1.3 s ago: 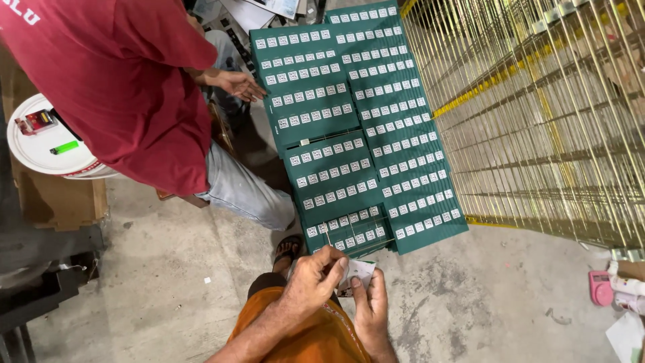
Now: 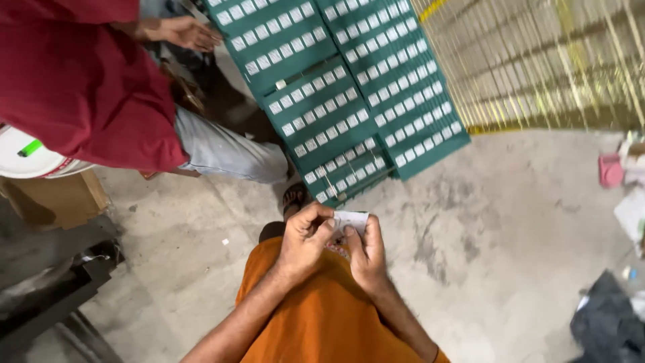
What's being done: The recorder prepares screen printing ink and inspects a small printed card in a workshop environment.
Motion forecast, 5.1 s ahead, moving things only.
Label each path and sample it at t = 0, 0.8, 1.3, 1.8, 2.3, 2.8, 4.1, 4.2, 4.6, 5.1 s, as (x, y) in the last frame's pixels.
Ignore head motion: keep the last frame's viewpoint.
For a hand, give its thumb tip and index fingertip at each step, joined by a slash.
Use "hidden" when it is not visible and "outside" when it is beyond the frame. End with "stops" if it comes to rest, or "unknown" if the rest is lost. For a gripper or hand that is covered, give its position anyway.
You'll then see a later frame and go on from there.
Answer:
small white printed card: (349, 225) (349, 233) (345, 235) (379, 236) (399, 251) (405, 248) (460, 254) (455, 261) (416, 337) outside
left hand: (332, 222)/(334, 220) (332, 236)/(336, 226) (328, 239)/(336, 230) (351, 245)/(354, 239) (373, 254)/(380, 249) (373, 247)/(380, 247) (462, 249)/(459, 244) (455, 259)/(451, 255) (414, 353)/(407, 351) outside
right hand: (349, 229)/(351, 222) (348, 241)/(350, 231) (347, 244)/(346, 235) (379, 243)/(383, 231) (402, 256)/(404, 250) (405, 253)/(407, 245) (450, 248)/(444, 237) (447, 255)/(440, 242) (415, 330)/(408, 324) outside

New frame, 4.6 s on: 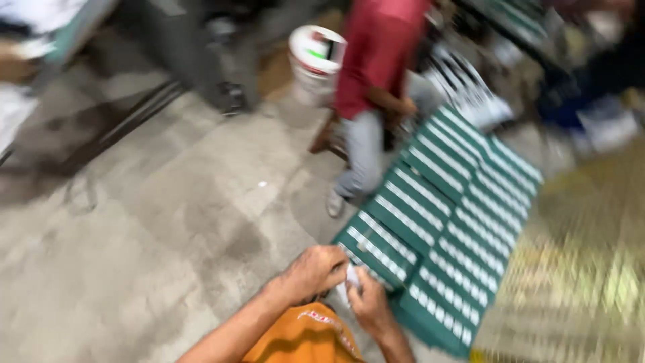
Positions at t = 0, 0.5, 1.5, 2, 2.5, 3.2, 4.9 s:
small white printed card: (350, 279) outside outside outside outside outside outside
left hand: (345, 272)/(341, 268) outside outside outside outside outside unknown
right hand: (349, 284)/(348, 277) outside outside outside outside outside outside

